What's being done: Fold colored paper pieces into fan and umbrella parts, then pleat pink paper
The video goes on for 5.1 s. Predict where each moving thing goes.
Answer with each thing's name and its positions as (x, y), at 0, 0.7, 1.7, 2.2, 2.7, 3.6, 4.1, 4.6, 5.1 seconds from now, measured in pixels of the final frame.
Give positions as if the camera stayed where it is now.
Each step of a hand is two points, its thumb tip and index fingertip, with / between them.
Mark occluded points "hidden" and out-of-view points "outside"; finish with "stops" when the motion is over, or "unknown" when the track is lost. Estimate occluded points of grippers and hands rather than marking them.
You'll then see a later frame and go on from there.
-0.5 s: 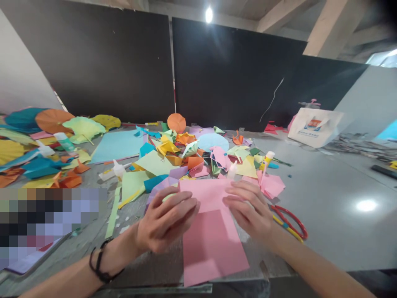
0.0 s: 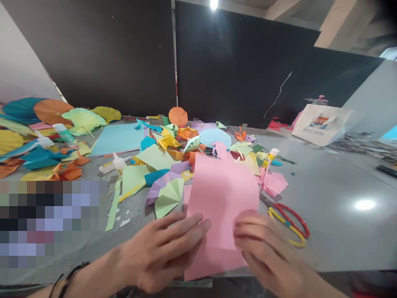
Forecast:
pink paper sheet: (222, 201) (211, 194) (209, 194) (207, 201) (211, 204) (210, 208) stops
left hand: (186, 254)/(203, 250) (198, 212)/(195, 215) (190, 206)/(198, 198) (193, 207)/(196, 198) (196, 199)/(195, 190) (195, 203)/(196, 194) (194, 215)/(198, 202) (195, 223)/(202, 206) (198, 216)/(200, 201)
right hand: (246, 244)/(237, 247) (226, 215)/(224, 219) (224, 215)/(224, 220) (219, 226)/(218, 231) (226, 216)/(231, 221) (224, 227)/(228, 230) stops

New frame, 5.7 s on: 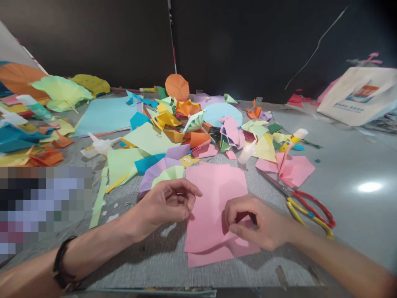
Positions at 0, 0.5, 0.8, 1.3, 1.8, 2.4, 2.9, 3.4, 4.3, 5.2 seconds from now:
left hand: (195, 215)/(199, 197) (197, 210)/(201, 192) (198, 212)/(200, 195) (196, 212)/(200, 195) (200, 222)/(200, 202) (194, 224)/(200, 220) (193, 225)/(189, 226) (186, 223)/(199, 214) (200, 216)/(213, 209) (199, 234)/(202, 201)

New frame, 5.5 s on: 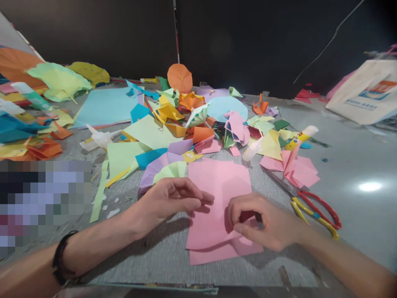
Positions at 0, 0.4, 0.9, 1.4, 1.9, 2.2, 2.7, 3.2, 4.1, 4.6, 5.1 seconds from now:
left hand: (205, 205)/(201, 201) (203, 203)/(195, 204) (200, 206)/(190, 207) (199, 208)/(192, 209) (193, 221)/(183, 222) (190, 222)/(180, 220) (183, 224)/(177, 220) (184, 224)/(179, 220) (207, 241)/(227, 230) (205, 252)/(232, 238) (208, 254)/(229, 241)
right hand: (237, 230)/(240, 234) (236, 229)/(239, 234) (235, 230)/(239, 232) (236, 231)/(239, 235) (235, 232)/(239, 235) (235, 232)/(238, 235) (235, 232)/(240, 236) (236, 231)/(239, 235) (234, 230)/(234, 229) (230, 228)/(231, 228) (233, 227)/(235, 231)

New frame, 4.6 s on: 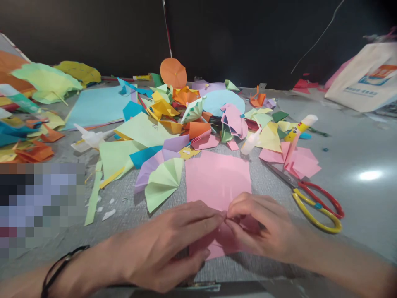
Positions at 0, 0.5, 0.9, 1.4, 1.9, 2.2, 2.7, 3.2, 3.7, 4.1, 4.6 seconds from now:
left hand: (204, 248)/(232, 233) (208, 250)/(229, 236) (209, 252)/(229, 237) (211, 253)/(234, 244) (214, 254)/(231, 248) (214, 258)/(234, 250) (214, 259)/(233, 249) (211, 254)/(229, 250) (204, 233)/(222, 235) (208, 225)/(206, 207) (204, 230)/(213, 227)
right hand: (229, 223)/(231, 223) (233, 222)/(234, 226) (230, 225)/(231, 227) (239, 225)/(243, 228) (239, 255)/(257, 250) (240, 251)/(257, 250) (243, 253)/(257, 251) (227, 242)/(232, 242) (229, 220)/(227, 235) (226, 235)/(232, 229) (226, 257)/(219, 232)

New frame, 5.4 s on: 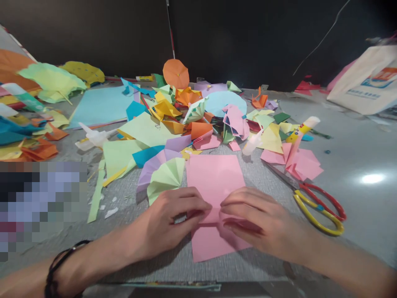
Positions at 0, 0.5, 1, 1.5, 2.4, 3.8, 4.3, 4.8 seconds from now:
left hand: (206, 214)/(212, 219) (207, 216)/(211, 224) (206, 219)/(208, 226) (206, 220)/(208, 227) (207, 221)/(211, 225) (204, 212)/(208, 219) (201, 219)/(208, 224) (201, 219)/(208, 224)
right hand: (229, 223)/(221, 220) (236, 236)/(235, 238) (236, 246)/(240, 247) (240, 246)/(237, 238) (249, 250)/(242, 247) (238, 218)/(221, 213) (229, 216)/(222, 214) (236, 211)/(230, 211)

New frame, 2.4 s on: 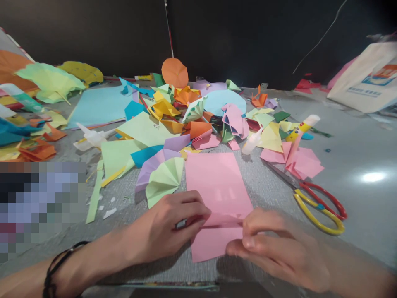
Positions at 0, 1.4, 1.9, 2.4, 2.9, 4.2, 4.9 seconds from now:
pink paper sheet: (217, 189) (215, 187) (215, 184) (216, 184) (216, 184) (215, 179) (215, 179)
left hand: (206, 221)/(210, 225) (203, 212)/(207, 219) (201, 219)/(207, 224) (200, 219)/(207, 224) (199, 220)/(204, 225) (202, 218)/(198, 229) (196, 216)/(198, 228)
right hand: (249, 250)/(242, 247) (238, 217)/(220, 213) (228, 216)/(221, 214) (235, 211)/(230, 211) (250, 200)/(240, 213) (230, 224)/(224, 228) (229, 218)/(225, 224)

